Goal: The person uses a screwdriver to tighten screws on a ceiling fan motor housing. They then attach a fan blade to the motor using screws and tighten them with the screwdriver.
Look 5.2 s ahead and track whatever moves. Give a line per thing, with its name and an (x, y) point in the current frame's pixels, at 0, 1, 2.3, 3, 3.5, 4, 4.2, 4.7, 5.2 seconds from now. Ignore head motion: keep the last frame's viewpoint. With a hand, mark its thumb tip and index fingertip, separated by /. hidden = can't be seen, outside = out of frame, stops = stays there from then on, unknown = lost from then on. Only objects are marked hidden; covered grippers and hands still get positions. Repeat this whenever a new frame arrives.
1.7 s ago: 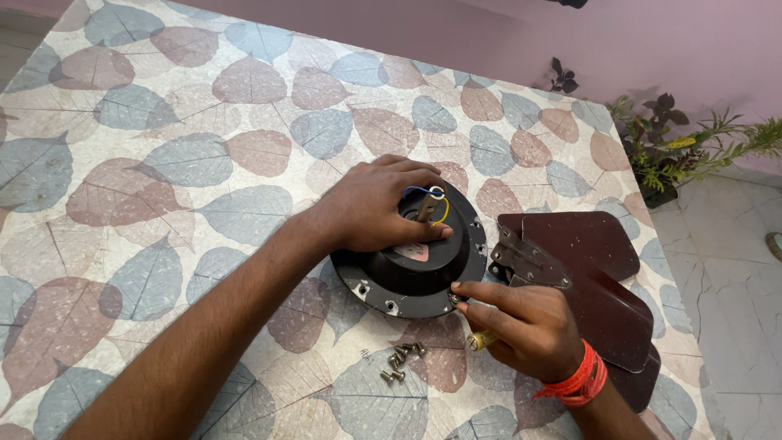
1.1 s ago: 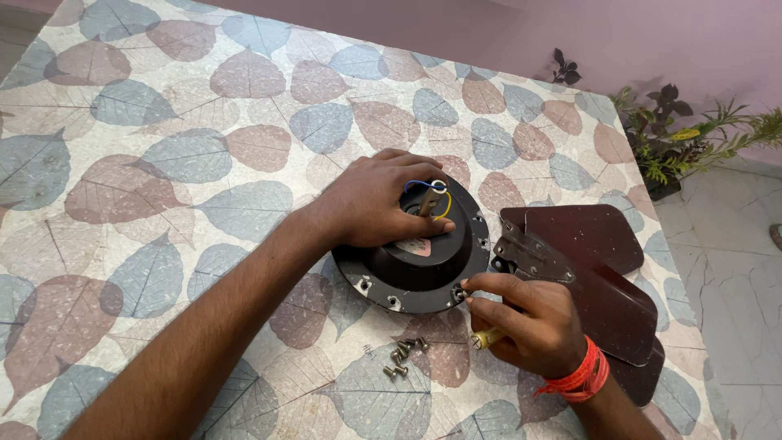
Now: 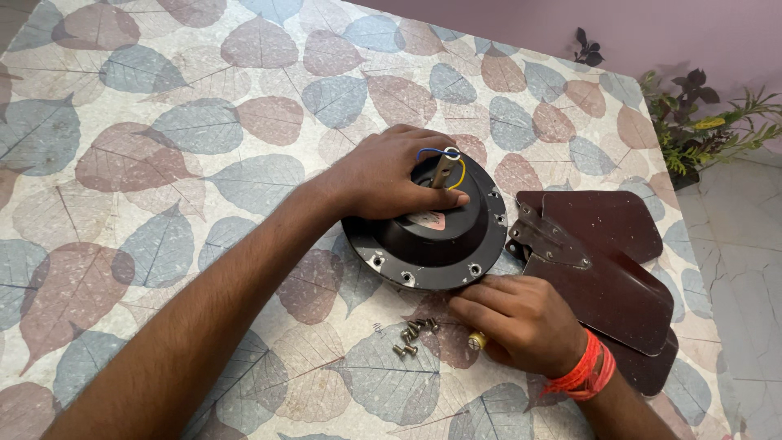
yellow-handled screwdriver: (479, 340) (475, 351) (478, 339) (523, 296) (513, 290) (471, 355) (477, 347) (590, 289) (567, 235)
left hand: (462, 206)/(447, 147) (461, 206)/(447, 142) (461, 208)/(447, 146) (454, 213)/(458, 134) (381, 116)/(382, 123) (383, 114)/(381, 129) (379, 114)/(377, 128) (392, 146)/(395, 131) (390, 156)/(393, 139)
right hand: (469, 321)/(456, 301) (470, 339)/(455, 318) (474, 325)/(460, 307) (491, 270)/(501, 253) (491, 269)/(489, 246) (446, 330)/(453, 313) (448, 319)/(455, 304) (567, 253)/(553, 264) (545, 227)/(592, 201)

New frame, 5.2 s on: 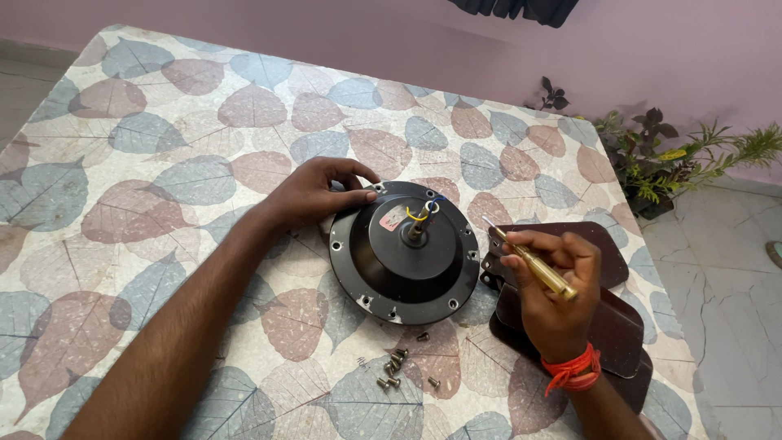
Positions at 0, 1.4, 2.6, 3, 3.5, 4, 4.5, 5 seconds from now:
right hand: (515, 256)/(553, 231) (519, 269)/(580, 240) (522, 261)/(568, 239) (511, 256)/(541, 246) (524, 264)/(560, 241) (516, 253)/(544, 244) (543, 258)/(569, 235) (547, 257)/(568, 239)

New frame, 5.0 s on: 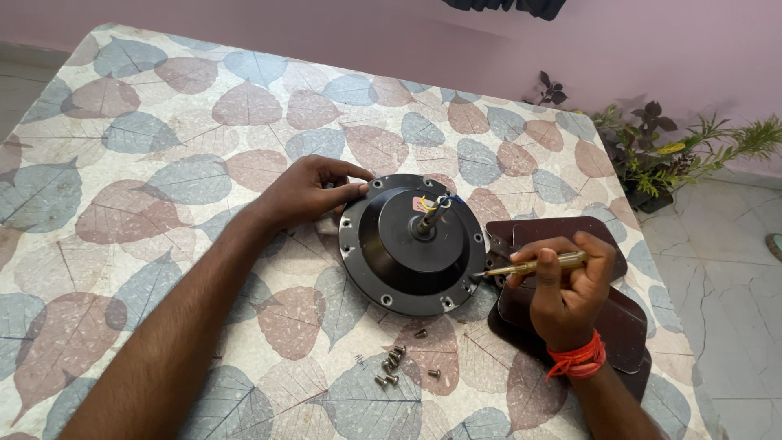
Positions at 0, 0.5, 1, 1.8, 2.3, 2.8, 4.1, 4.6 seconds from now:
yellow-handled screwdriver: (535, 265) (538, 266) (540, 256) (540, 261) (534, 261) (541, 261) (492, 227) (525, 237)
right hand: (545, 252)/(566, 234) (544, 254)/(564, 241) (546, 246)/(566, 240) (551, 244)/(567, 241) (540, 249)/(556, 247) (550, 245)/(568, 242) (506, 246)/(510, 251) (533, 237)/(547, 229)

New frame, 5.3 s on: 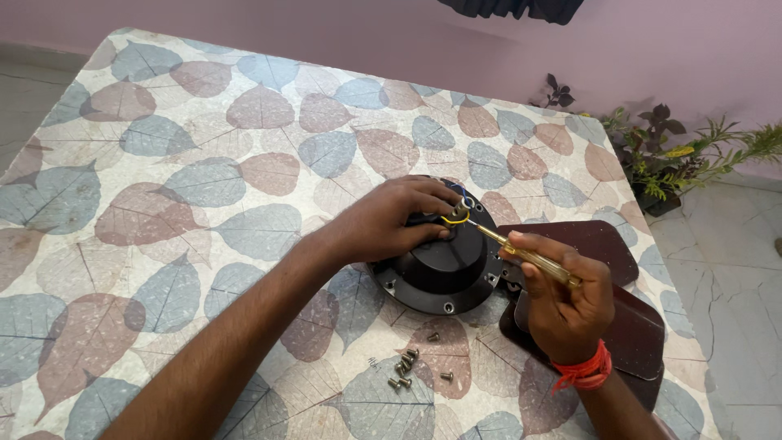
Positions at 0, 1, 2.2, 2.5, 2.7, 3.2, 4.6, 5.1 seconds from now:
black round fan motor housing: (434, 248) (427, 250) (427, 247) (426, 248) (423, 245) (426, 247) (402, 242) (399, 241)
yellow-handled screwdriver: (525, 254) (459, 194) (456, 214) (455, 217) (464, 215) (499, 200) (470, 211) (474, 210)
left hand: (445, 238)/(454, 221) (436, 238)/(440, 204) (383, 196)/(390, 186) (382, 196)/(390, 183) (382, 199)/(390, 179) (385, 193)/(388, 184) (362, 171)/(366, 171) (368, 181)/(373, 178)
right hand: (530, 267)/(557, 256) (457, 208)/(452, 186) (434, 219)/(447, 218) (431, 223)/(447, 220) (448, 227)/(437, 197) (485, 212)/(480, 198) (462, 220)/(458, 220) (457, 223)/(440, 195)

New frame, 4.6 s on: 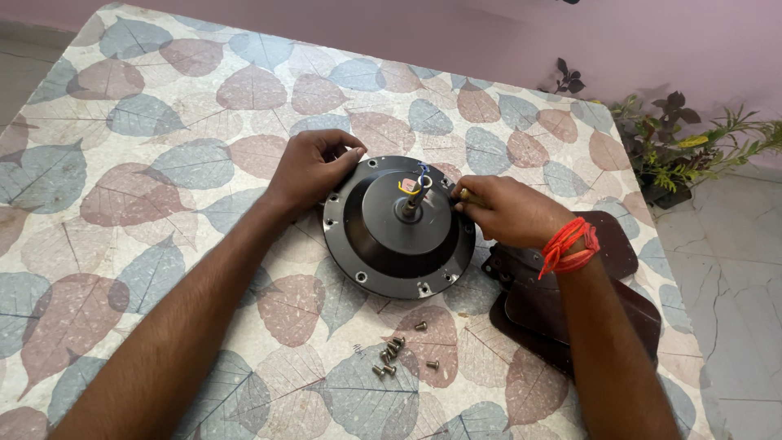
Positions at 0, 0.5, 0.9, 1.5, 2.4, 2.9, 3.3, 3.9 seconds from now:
black round fan motor housing: (400, 227) (396, 227) (395, 225) (397, 226) (398, 226) (392, 228) (401, 227) (399, 251)
yellow-handled screwdriver: (470, 196) (473, 195) (495, 201) (514, 212) (544, 209) outside hidden hidden
dark brown fan blade: (552, 303) (552, 303) (552, 303) (571, 298) (588, 290) (643, 262) (658, 166) (544, 101)
left hand: (358, 152)/(363, 153) (364, 163)/(369, 160) (364, 164)/(371, 154) (366, 165)/(373, 155) (367, 166)/(374, 156) (365, 166)/(371, 157) (369, 167)/(374, 158) (440, 114)/(442, 64)
right hand: (461, 206)/(458, 206) (455, 208)/(438, 178) (470, 216)/(471, 207) (499, 257)/(498, 228) (523, 249)/(547, 238) (691, 188)/(713, 169) (743, 179)/(753, 168) (673, 137)/(661, 132)

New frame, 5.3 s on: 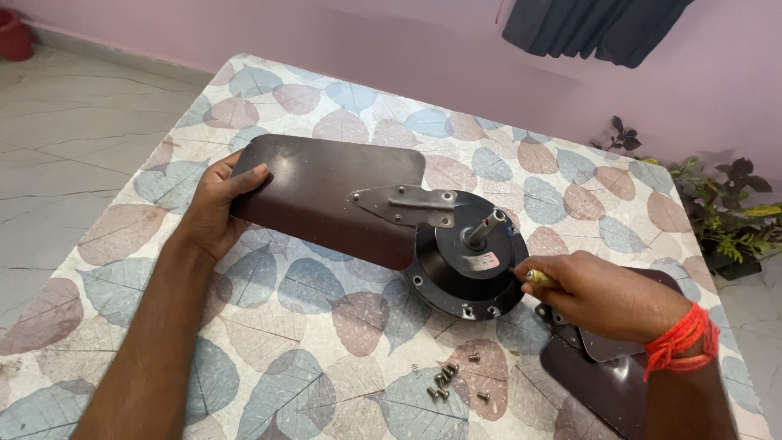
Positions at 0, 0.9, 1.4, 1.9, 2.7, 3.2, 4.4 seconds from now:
black round fan motor housing: (469, 257) (457, 258) (456, 258) (461, 258) (457, 251) stops
dark brown fan blade: (336, 199) (313, 218) (316, 226) (310, 233) (301, 228) (297, 255) (295, 266)
left hand: (263, 169)/(276, 162) (262, 181)/(244, 182) (272, 199)/(237, 188) (392, 252)/(403, 201) (392, 255)/(403, 221) (393, 269)/(402, 234) (391, 268)/(402, 235)
right hand: (521, 292)/(507, 273) (520, 294)/(518, 286) (520, 293)/(519, 285) (528, 297)/(531, 292) (531, 296)/(528, 294) (531, 293)/(524, 283) (527, 294)/(512, 267)

